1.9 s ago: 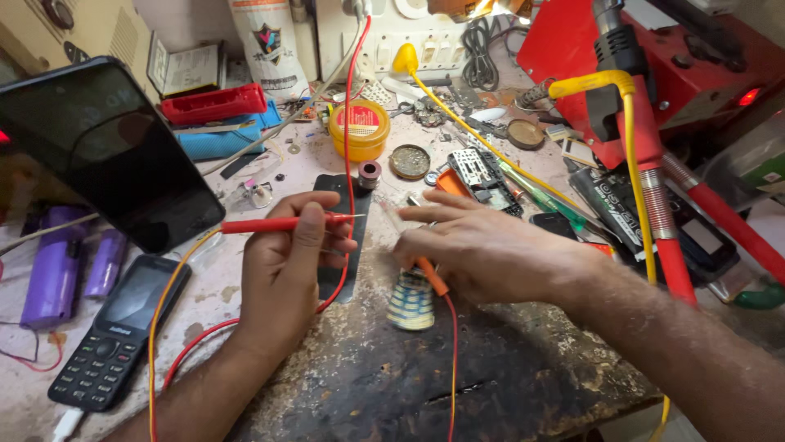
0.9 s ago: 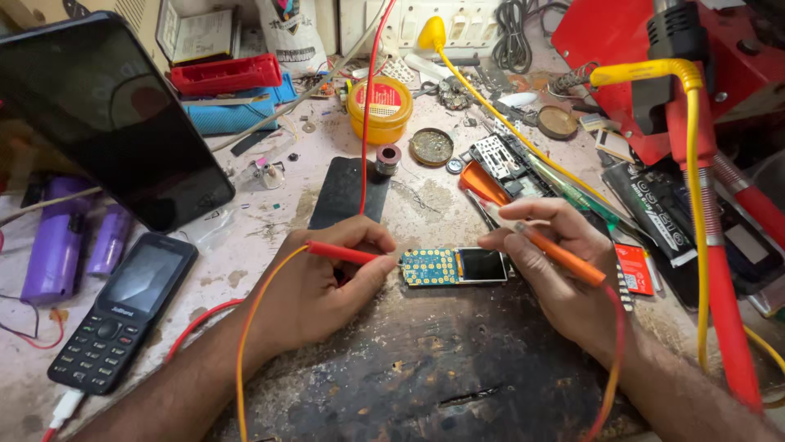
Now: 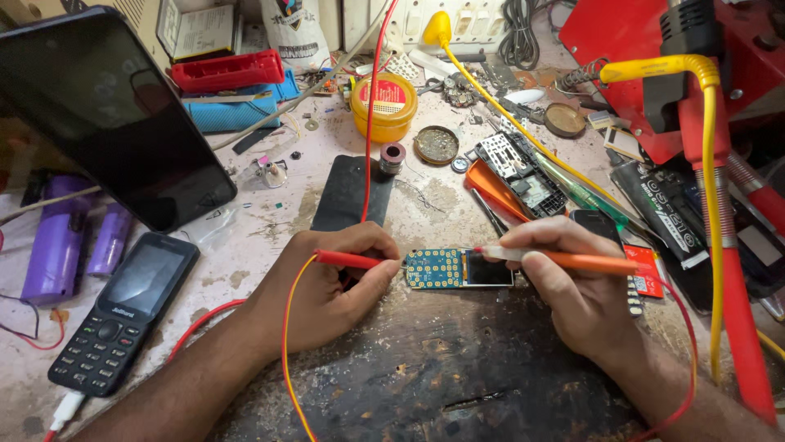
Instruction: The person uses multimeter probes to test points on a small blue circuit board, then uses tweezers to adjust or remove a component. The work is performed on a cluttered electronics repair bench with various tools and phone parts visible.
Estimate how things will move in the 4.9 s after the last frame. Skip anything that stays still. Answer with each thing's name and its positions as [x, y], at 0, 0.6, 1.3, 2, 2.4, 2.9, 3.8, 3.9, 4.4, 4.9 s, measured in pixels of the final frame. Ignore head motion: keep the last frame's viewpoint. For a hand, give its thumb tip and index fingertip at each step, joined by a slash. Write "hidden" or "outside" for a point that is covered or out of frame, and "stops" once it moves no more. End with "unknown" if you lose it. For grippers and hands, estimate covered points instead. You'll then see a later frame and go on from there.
orange test probe with white tip: [558, 259] [518, 311] [568, 259] [506, 297] [504, 288] [499, 286] [513, 282] [514, 283] [496, 293] [493, 293]
right hand: [531, 252]/[509, 240] [472, 299]/[470, 282] [511, 237]/[523, 229] [486, 300]/[479, 277] [497, 292]/[484, 273] [492, 294]/[487, 279] [499, 292]/[500, 271] [502, 296]/[499, 273] [476, 301]/[480, 285] [475, 305]/[477, 286]

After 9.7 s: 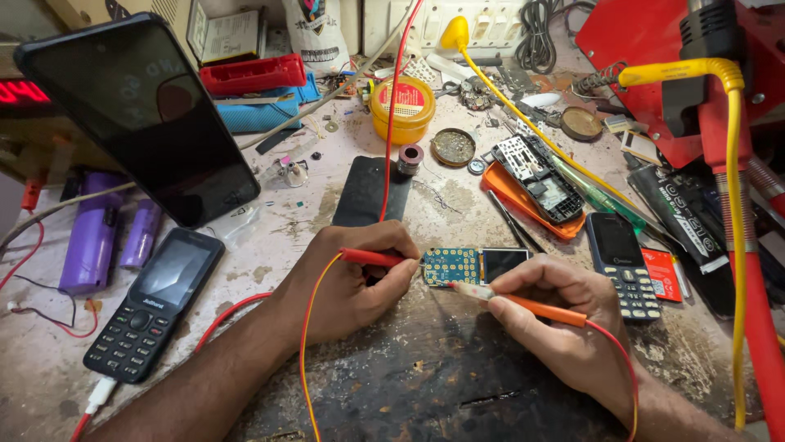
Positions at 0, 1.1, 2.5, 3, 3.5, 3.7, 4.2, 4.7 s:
orange test probe with white tip: [515, 302] [525, 301] [517, 290] [516, 282] [514, 282] [515, 281] [525, 280] [524, 289]
right hand: [499, 308]/[498, 295] [505, 301]/[505, 292] [498, 297]/[498, 284] [500, 287]/[499, 271] [499, 290]/[496, 273] [498, 289]/[496, 273] [511, 282]/[509, 271] [508, 290]/[509, 280]

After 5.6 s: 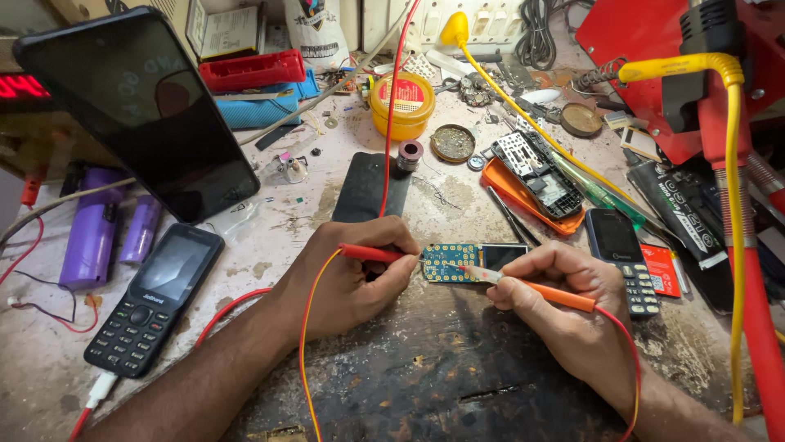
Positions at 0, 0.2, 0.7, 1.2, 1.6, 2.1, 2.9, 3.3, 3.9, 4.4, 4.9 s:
orange test probe with white tip: [527, 287] [532, 292] [532, 294] [536, 294] [541, 291] [538, 292] [535, 282] [535, 277] stops
right hand: [510, 286]/[510, 278] [514, 287]/[511, 281] [514, 291]/[512, 287] [517, 291]/[514, 289] [518, 285]/[520, 284] [517, 285]/[516, 284] [514, 275]/[516, 271] [517, 273]/[517, 265] stops

